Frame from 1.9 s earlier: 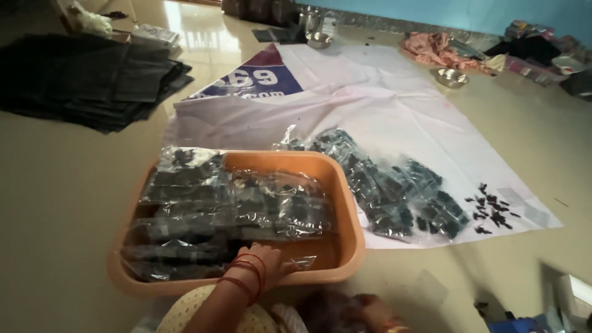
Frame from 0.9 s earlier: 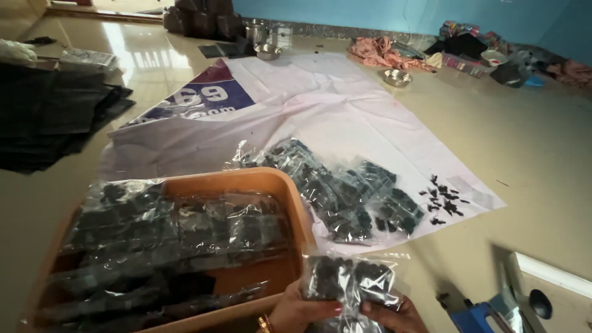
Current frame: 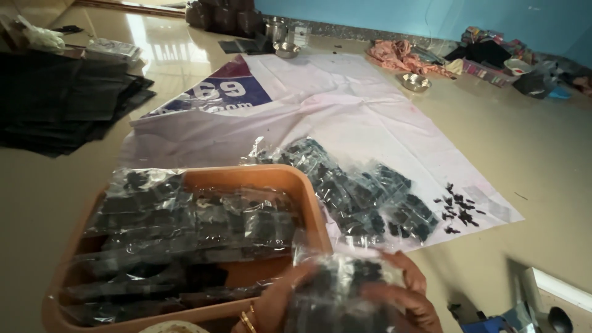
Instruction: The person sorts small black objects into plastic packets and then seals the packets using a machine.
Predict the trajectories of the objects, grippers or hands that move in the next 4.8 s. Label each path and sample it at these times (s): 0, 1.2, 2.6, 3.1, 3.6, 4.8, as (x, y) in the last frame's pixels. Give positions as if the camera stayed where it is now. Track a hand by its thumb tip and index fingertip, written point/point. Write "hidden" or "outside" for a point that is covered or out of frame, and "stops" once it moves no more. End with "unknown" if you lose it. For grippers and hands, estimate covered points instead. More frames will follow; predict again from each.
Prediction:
clear packet of black pieces: (340, 296) (216, 274) (232, 282) (232, 282) hidden hidden
clear packet of black pieces: (359, 192) (359, 192) hidden (367, 291) (234, 279) (226, 256)
clear packet of black pieces: (361, 223) (361, 223) (361, 223) (361, 223) (361, 223) (370, 280)
left hand: (300, 266)/(326, 284) (258, 302)/(233, 276) unknown
right hand: (399, 294)/(391, 273) (286, 235)/(277, 231) unknown

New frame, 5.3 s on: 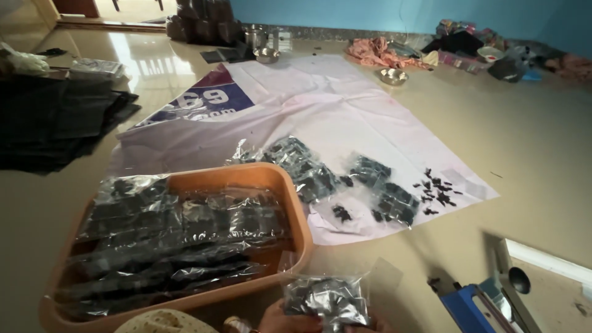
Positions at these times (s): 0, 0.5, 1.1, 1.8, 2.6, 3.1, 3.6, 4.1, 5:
clear packet of black pieces: (327, 300) (341, 288) (231, 258) (238, 263) (239, 270) (237, 273) (245, 272) (258, 270) hidden
clear packet of black pieces: (313, 183) (313, 183) (313, 183) (313, 183) (313, 183) (313, 183) (313, 183) (313, 183) (310, 234)
left hand: (314, 321)/(314, 307) (299, 290)/(294, 270) (245, 288)/(244, 282) (250, 303)/(245, 278) (240, 290)/(229, 282) (236, 283)/(233, 281) (254, 269)/(256, 268) (241, 247)/(223, 248) (293, 251)/(289, 229)

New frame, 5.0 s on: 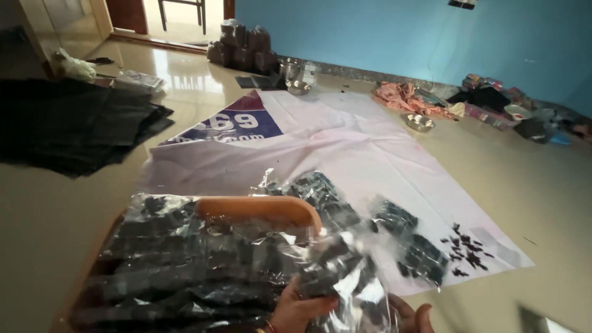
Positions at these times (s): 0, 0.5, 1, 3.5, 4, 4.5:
clear packet of black pieces: (344, 282) (340, 311) (334, 264) hidden hidden hidden
clear packet of black pieces: hidden hidden hidden (311, 310) outside (315, 314)
left hand: (330, 300)/(323, 274) (328, 308)/(330, 299) (302, 308)/(277, 295) (292, 276)/(291, 285) (311, 300)/(306, 314) (273, 279)/(295, 287)

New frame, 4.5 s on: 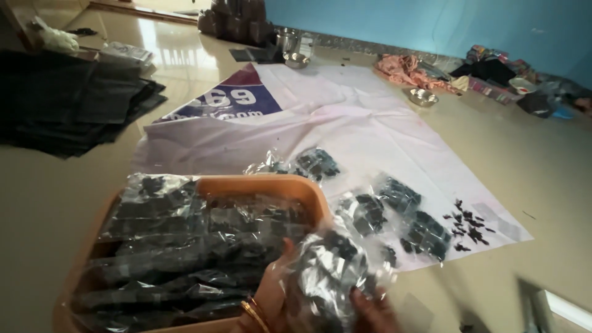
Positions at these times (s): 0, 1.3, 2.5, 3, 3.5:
clear packet of black pieces: (333, 277) (298, 202) (280, 203) (288, 203) (288, 203)
clear packet of black pieces: (363, 213) (363, 213) (358, 209) (370, 208) (351, 234)
left hand: (287, 244)/(309, 252) (285, 252)/(270, 225) (298, 245)/(295, 234) (312, 254)/(309, 246) (324, 239)/(318, 233)

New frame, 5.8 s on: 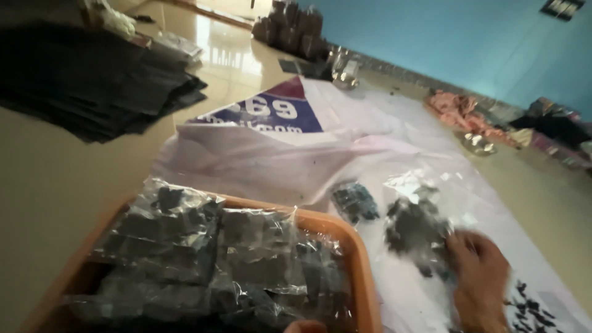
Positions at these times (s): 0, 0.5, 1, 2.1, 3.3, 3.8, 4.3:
clear packet of black pieces: (418, 227) (333, 328) outside outside outside outside outside

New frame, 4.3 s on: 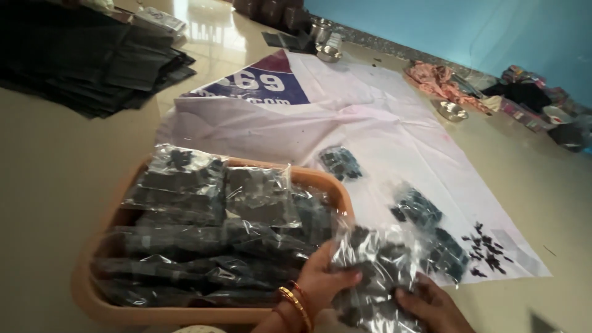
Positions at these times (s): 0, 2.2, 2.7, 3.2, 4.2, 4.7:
clear packet of black pieces: (375, 279) (323, 204) stops
clear packet of black pieces: (339, 163) (383, 266) (363, 283) (382, 275) (261, 186) (261, 186)
left hand: (357, 271)/(353, 246) (360, 269)/(359, 266) (355, 291)/(351, 276) (332, 243)/(323, 236) (294, 261)/(284, 247) unknown
right hand: (400, 288)/(403, 271) (448, 218)/(423, 220) unknown

